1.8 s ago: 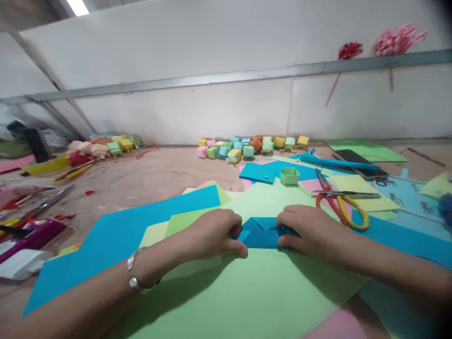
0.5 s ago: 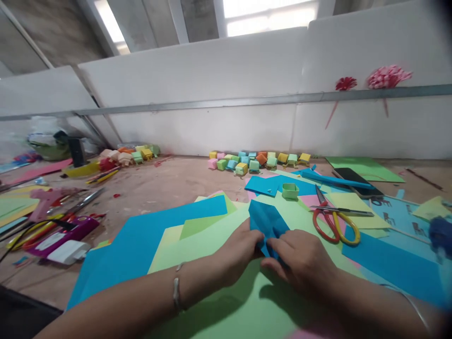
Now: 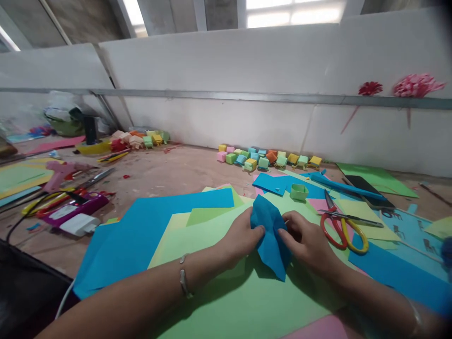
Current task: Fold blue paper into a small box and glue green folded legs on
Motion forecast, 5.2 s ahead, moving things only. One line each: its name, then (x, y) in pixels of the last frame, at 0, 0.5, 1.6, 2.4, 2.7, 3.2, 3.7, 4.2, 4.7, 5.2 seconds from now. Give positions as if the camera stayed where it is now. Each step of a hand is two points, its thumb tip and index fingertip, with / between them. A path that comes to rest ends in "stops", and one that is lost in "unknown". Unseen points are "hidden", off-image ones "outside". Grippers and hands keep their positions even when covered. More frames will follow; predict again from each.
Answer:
folded blue paper piece: (270, 235) (272, 249) (272, 268) (279, 249) (279, 252) (280, 252) (281, 240) (285, 251) (277, 255) (292, 248)
left hand: (266, 230)/(267, 216) (265, 227)/(266, 226) (270, 237)/(277, 238) (270, 233)/(270, 229) (267, 234)/(269, 230) (270, 236)/(268, 230) (280, 248)/(279, 230) (280, 241)/(274, 223) (270, 228)/(269, 227) (283, 237)/(282, 234)
right hand: (279, 228)/(280, 226) (279, 235)/(274, 234) (279, 240)/(277, 240) (284, 225)/(280, 225) (285, 226)/(282, 231) (285, 227)/(283, 232) (284, 228)/(283, 231) (283, 226)/(282, 223) (280, 231)/(278, 232) (281, 226)/(280, 227)

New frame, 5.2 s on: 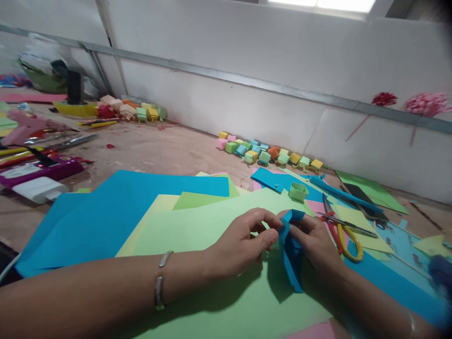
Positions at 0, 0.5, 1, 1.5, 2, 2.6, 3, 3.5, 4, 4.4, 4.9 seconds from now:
folded blue paper piece: (292, 248) (284, 259) (281, 273) (273, 230) (273, 224) (274, 224) (281, 230) (280, 229) (278, 231) stops
left hand: (285, 234)/(281, 231) (310, 298)/(302, 225) (279, 294)/(291, 247) (275, 272)/(274, 219) (271, 260)/(269, 213) (279, 271)/(274, 214) (291, 265)/(271, 203) (286, 256)/(275, 208) (286, 251)/(285, 215) (282, 245)/(282, 214) (286, 242)/(280, 210)
right hand: (281, 222)/(278, 223) (281, 225)/(281, 231) (292, 232)/(281, 235) (281, 243)/(273, 242) (276, 239)/(270, 241) (279, 236)/(270, 228) (295, 227)/(290, 222) (293, 229)/(285, 222) (286, 232)/(277, 229) (284, 233)/(276, 224) (291, 229)/(278, 229)

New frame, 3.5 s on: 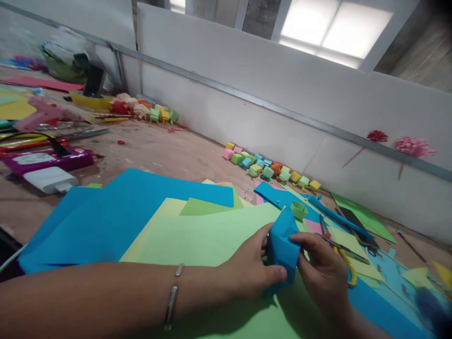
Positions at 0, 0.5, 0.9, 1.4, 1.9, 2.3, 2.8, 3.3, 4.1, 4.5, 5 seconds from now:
folded blue paper piece: (284, 247) (284, 249) (282, 251) (283, 250) (284, 255) (285, 254) (285, 251) (285, 263) (292, 262) (289, 259) (285, 268)
left hand: (290, 274)/(279, 224) (291, 269)/(289, 233) (287, 263)/(285, 231) (291, 260)/(284, 227) (279, 250)/(276, 240) (278, 251)/(279, 241) (280, 252)/(279, 238) (287, 250)/(284, 242) (289, 240)/(271, 237) (287, 240)/(271, 239) (287, 247)/(278, 247)
right hand: (297, 247)/(291, 240) (291, 250)/(284, 246) (289, 250)/(283, 241) (297, 247)/(284, 246) (297, 251)/(288, 248) (294, 252)/(287, 248) (296, 248)/(286, 246) (297, 249)/(296, 248) (297, 248)/(286, 239) (300, 244)/(292, 246) (295, 244)/(299, 224)

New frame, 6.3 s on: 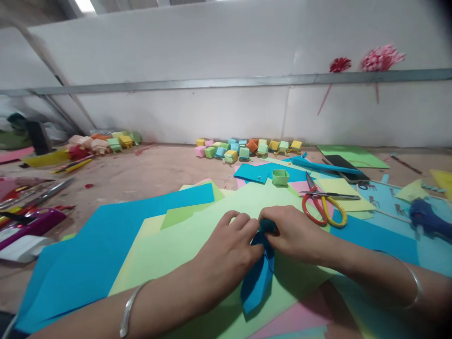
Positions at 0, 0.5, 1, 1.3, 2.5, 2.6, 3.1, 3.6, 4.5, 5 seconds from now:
folded blue paper piece: (261, 270) (260, 264) (262, 263) (267, 265) (263, 277) (263, 277) (263, 284) (264, 285) (260, 293) (257, 285)
left hand: (258, 249)/(255, 251) (253, 247)/(256, 248) (253, 245)/(257, 246) (238, 247)/(258, 241) (249, 247)/(250, 250) (248, 247)/(249, 250) (242, 249)/(248, 246) (245, 254)/(250, 254) (253, 253)/(262, 236) (261, 252)/(268, 231)
right hand: (273, 234)/(272, 232) (274, 236)/(271, 234) (273, 229)/(272, 232) (275, 231)/(275, 235) (263, 237)/(265, 243) (264, 237)/(264, 243) (271, 243)/(264, 246) (273, 242)/(267, 254) (275, 251)/(279, 264) (267, 243)/(272, 257)

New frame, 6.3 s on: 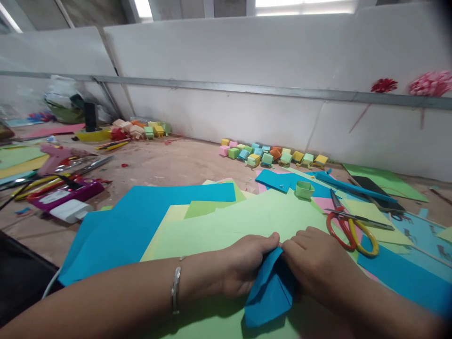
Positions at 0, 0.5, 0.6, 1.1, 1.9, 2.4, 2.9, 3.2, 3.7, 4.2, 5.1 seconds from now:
folded blue paper piece: (270, 288) (276, 236) (275, 231) (275, 217) (273, 224) (275, 228) (272, 228) (274, 236) (276, 244) (272, 246) (280, 249)
left hand: (278, 231)/(296, 257) (270, 209)/(303, 257) (273, 213)/(300, 252) (284, 233)/(284, 243) (265, 230)/(268, 231) (270, 238)/(274, 234) (270, 235)/(280, 231) (267, 237)/(275, 236) (264, 235)/(270, 238) (260, 246)/(265, 246) (274, 251)/(265, 237)
right hand: (288, 246)/(292, 264) (295, 241)/(277, 222) (295, 237)/(279, 213) (287, 236)/(274, 213) (283, 235)/(288, 239) (280, 238)/(277, 243) (278, 239)/(280, 226) (286, 236)/(280, 232) (281, 247)/(274, 233) (281, 245)/(289, 258) (288, 246)/(296, 255)

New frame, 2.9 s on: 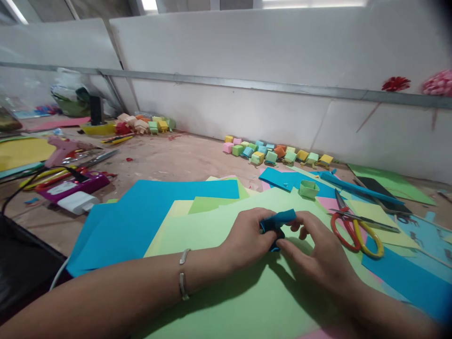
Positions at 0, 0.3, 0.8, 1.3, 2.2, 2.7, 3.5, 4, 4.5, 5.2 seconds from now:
folded blue paper piece: (277, 226) (278, 234) (280, 242) (276, 244) (284, 248) (286, 245) (288, 250) (292, 240) (299, 237) (300, 245)
left hand: (274, 233)/(284, 230) (271, 235)/(280, 234) (268, 233)/(275, 236) (263, 244)/(268, 244) (278, 249)/(269, 235) (277, 247)/(273, 246) (276, 258)/(279, 252) (291, 248)/(287, 233) (294, 232)/(291, 228) (295, 235)/(288, 232)
right hand: (283, 237)/(285, 224) (291, 235)/(285, 230) (286, 245)/(278, 231) (285, 244)/(293, 256) (292, 245)/(300, 254) (294, 242)/(299, 250) (294, 249)/(299, 256) (293, 232)/(285, 236) (298, 230)/(285, 228) (302, 235)/(290, 233)

